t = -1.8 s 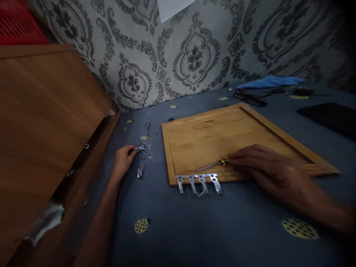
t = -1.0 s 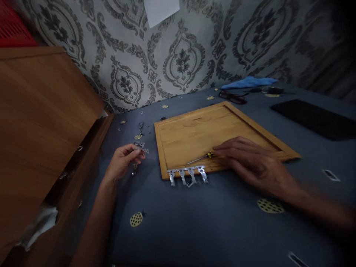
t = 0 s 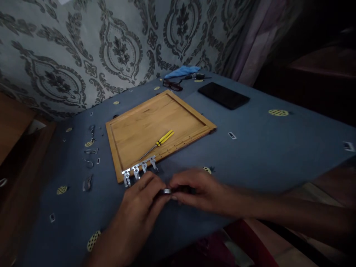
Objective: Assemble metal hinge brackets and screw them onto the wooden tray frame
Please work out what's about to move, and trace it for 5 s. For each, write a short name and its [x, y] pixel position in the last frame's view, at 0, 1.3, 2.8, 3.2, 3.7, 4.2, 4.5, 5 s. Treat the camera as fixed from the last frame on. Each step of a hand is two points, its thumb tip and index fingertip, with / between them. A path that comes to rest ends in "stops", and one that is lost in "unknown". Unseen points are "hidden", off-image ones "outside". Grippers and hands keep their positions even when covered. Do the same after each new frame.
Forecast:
silver metal hook bracket: [166, 191] [166, 185] [162, 156] [163, 157] [163, 157] stops
left hand: [169, 191]/[171, 198] [167, 194]/[164, 176] [168, 168]/[164, 154] [167, 166]/[163, 155] stops
right hand: [170, 193]/[170, 197] [172, 205]/[171, 204] [159, 163]/[169, 169] [159, 162]/[169, 171] [159, 163]/[168, 168] [177, 164]/[165, 160] [177, 165]/[161, 160] [178, 164]/[165, 162]

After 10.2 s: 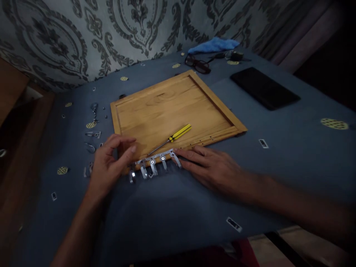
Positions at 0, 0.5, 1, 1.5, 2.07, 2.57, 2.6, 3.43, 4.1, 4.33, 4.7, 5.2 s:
left hand: [137, 145]/[136, 142] [172, 171]/[164, 150] [171, 172]/[164, 150] [169, 171]/[163, 151] [167, 168]/[162, 150] [168, 167]/[163, 150] [167, 168]/[163, 150] [79, 141]/[89, 133] [79, 140]/[91, 126] [92, 133]/[94, 130] [101, 124]/[96, 118] [100, 128]/[96, 122]

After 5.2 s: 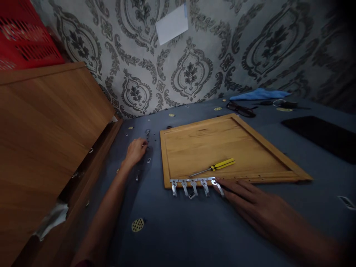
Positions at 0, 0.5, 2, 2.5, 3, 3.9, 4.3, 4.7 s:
small metal screw: hidden hidden hidden hidden hidden [159, 168] [202, 177] [214, 178]
left hand: [149, 147]/[147, 142] [149, 149]/[146, 144] [147, 152]/[147, 147] [145, 152]/[145, 147] [148, 153]/[148, 148] [164, 168]/[159, 165] [202, 176]/[201, 178] [211, 176]/[213, 180]

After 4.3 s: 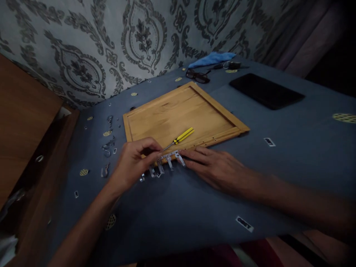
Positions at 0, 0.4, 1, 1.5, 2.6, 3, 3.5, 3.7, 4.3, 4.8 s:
small metal screw: [162, 154] [177, 151] [178, 151] [178, 152] [180, 152] hidden hidden hidden hidden hidden
left hand: [162, 153]/[161, 156] [174, 149]/[175, 153] [175, 151]/[177, 155] [174, 152]/[177, 156] [174, 150]/[175, 146] [183, 166]/[179, 142] [181, 164]/[177, 140] [179, 165]/[175, 139] stops
right hand: [195, 164]/[178, 162] [194, 163]/[182, 163] [196, 164]/[182, 163] [196, 163]/[182, 163] [192, 166]/[179, 162] [190, 166]/[180, 162] [193, 164]/[178, 161] [193, 164]/[181, 163] [196, 157]/[181, 154] [187, 138]/[184, 137]

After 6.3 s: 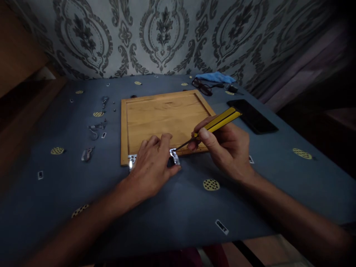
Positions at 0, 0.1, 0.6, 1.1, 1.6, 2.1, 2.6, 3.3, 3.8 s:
yellow and black screwdriver: [204, 131] [204, 131] [195, 132] [186, 128] [180, 128] [187, 130] [188, 131] [194, 128] [188, 132]
right hand: [198, 131]/[194, 135] [196, 131]/[194, 136] [184, 136]/[187, 137] [176, 129]/[175, 122] [169, 132]/[180, 130] [178, 131]/[181, 127] [184, 129]/[183, 126] [192, 123]/[190, 119] [183, 131]/[184, 128]

